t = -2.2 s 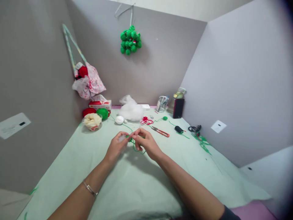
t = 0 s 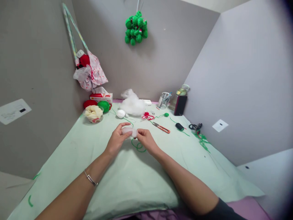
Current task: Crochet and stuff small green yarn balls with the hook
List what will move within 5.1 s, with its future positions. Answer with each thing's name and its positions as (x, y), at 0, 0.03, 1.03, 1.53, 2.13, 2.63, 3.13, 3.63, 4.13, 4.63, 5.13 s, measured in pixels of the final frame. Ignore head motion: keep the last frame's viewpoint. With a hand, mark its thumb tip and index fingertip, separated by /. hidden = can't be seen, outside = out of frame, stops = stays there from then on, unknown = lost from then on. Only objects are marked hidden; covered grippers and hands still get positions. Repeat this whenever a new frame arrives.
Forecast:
small green crochet ball: hidden hidden (133, 136) (131, 134) (130, 131) (131, 130) (123, 128) (129, 130) (132, 131) (128, 130) (128, 130)
small wad of white stuffing: (130, 131) (130, 132) (128, 134) (132, 135) (129, 136) (131, 137) (124, 135) (127, 137) (131, 138) (128, 137) (127, 137)
left hand: (133, 131)/(130, 124) (133, 131)/(130, 124) (134, 134)/(129, 133) (136, 132)/(135, 129) (130, 128)/(129, 125) (133, 130)/(131, 129) (125, 126)/(125, 124) (130, 128)/(130, 128) (135, 131)/(132, 130) (128, 127)/(128, 125) (130, 129)/(130, 126)
right hand: (133, 133)/(136, 139) (133, 133)/(136, 139) (131, 131)/(136, 138) (135, 133)/(138, 138) (131, 135)/(132, 140) (133, 130)/(137, 138) (134, 134)/(133, 136) (135, 131)/(135, 129) (135, 132)/(136, 138) (129, 135)/(129, 140) (135, 128)/(136, 132)

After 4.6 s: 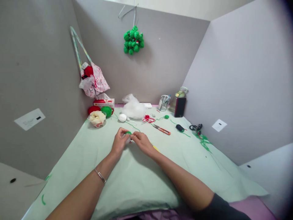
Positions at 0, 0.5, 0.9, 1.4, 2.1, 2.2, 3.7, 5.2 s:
right hand: (130, 138)/(130, 142) (135, 131)/(136, 134) (134, 135)/(137, 140) (133, 139)/(135, 142) (130, 135)/(131, 135) (131, 136)/(132, 139) (134, 136)/(136, 140) (134, 138)/(135, 142)

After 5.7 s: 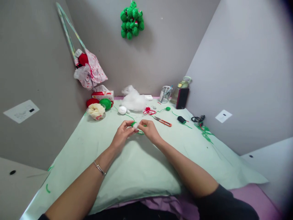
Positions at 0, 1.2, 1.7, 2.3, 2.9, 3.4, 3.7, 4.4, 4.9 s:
small green crochet ball: (134, 124) (129, 128) (130, 126) (127, 124) (126, 124) (130, 126) (130, 125) (128, 123) (123, 120)
small wad of white stuffing: (136, 127) (130, 133) (132, 130) (127, 128) (130, 129) (132, 130) (132, 130) (129, 128) (122, 124)
yellow crochet hook: hidden (157, 141) hidden hidden (144, 128) (144, 136) (146, 138) stops
left hand: (134, 126)/(134, 123) (132, 124)/(132, 121) (134, 126)/(132, 124) (126, 121)/(126, 119) (128, 122)/(128, 119) (133, 125)/(132, 122) (133, 126)/(132, 122) (131, 123)/(130, 120) (125, 119)/(124, 118)
right hand: (136, 126)/(139, 130) (132, 130)/(133, 134) (134, 127)/(135, 132) (133, 129)/(131, 128) (144, 131)/(145, 134) (134, 131)/(134, 135) (136, 130)/(134, 133) (132, 127)/(131, 133) (140, 138)/(140, 141)

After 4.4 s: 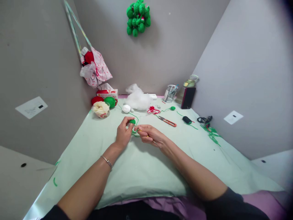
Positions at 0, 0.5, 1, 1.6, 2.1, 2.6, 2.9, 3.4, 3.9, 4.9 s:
small green crochet ball: (132, 122) (128, 119) (135, 124) (137, 128) (138, 125) (133, 122) (136, 124) stops
small wad of white stuffing: (133, 127) (127, 122) (135, 129) (136, 131) (138, 129) (134, 128) stops
yellow crochet hook: (150, 139) (151, 139) hidden hidden (165, 140) (156, 133) (157, 133) (161, 137) (157, 136) (144, 133)
left hand: (135, 122)/(134, 119) (130, 118)/(129, 117) (136, 122)/(136, 120) (137, 122)/(139, 122) (137, 124)/(138, 122) (136, 123)/(135, 120) (139, 126)/(139, 122) (138, 125)/(137, 121) (139, 125)/(138, 121) (139, 124)/(139, 124)
right hand: (137, 126)/(136, 132) (145, 137)/(145, 141) (143, 124)/(144, 130) (140, 129)/(142, 133) (140, 127)/(139, 132) (152, 131)/(153, 129) (150, 124)/(148, 131) (151, 132)/(145, 134) (144, 130)/(141, 133) (137, 135)/(139, 138)

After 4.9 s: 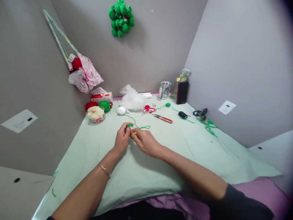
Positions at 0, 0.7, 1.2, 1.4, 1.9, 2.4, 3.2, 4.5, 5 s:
small green crochet ball: (130, 126) (127, 126) (124, 123) (131, 126) (132, 126) stops
small wad of white stuffing: (130, 130) (129, 130) (124, 127) (130, 130) (132, 129) (134, 130) stops
yellow crochet hook: (135, 134) (145, 139) (149, 132) (159, 131) stops
left hand: (133, 125)/(133, 125) (129, 127)/(130, 123) (125, 122)/(127, 123) (131, 124)/(133, 125) (132, 124)/(133, 124) (134, 126)/(134, 124) (133, 125)/(133, 126) (133, 125)/(133, 124) (135, 127)/(132, 126)
right hand: (131, 136)/(134, 139) (134, 132)/(130, 139) (146, 135)/(144, 134) (135, 133)/(134, 127) (137, 121)/(137, 126) (134, 127)/(139, 133) (135, 127)/(138, 132) (136, 132)/(135, 135) (135, 127)/(137, 132)

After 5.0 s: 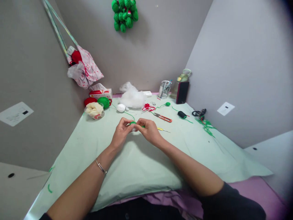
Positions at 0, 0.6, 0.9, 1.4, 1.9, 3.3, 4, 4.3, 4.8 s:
small green crochet ball: (133, 123) (132, 125) (134, 125) (129, 125) (130, 124) (133, 126) (123, 120) (125, 120) (129, 123)
yellow crochet hook: (161, 130) (161, 130) (161, 130) (161, 130) (161, 130) (161, 130) (150, 124) (148, 125) (135, 128)
left hand: (135, 124)/(132, 124) (132, 122)/(133, 121) (135, 124)/(134, 124) (131, 121)/(131, 118) (132, 122)/(132, 121) (134, 124)/(135, 122) (125, 118)/(125, 116) (126, 119)/(126, 117) (132, 124)/(130, 121)
right hand: (135, 125)/(137, 129) (133, 129)/(134, 129) (136, 125)/(138, 128) (133, 129)/(132, 133) (132, 125)/(135, 129) (135, 126)/(138, 132) (148, 125)/(148, 124) (146, 126)/(147, 126) (135, 127)/(133, 131)

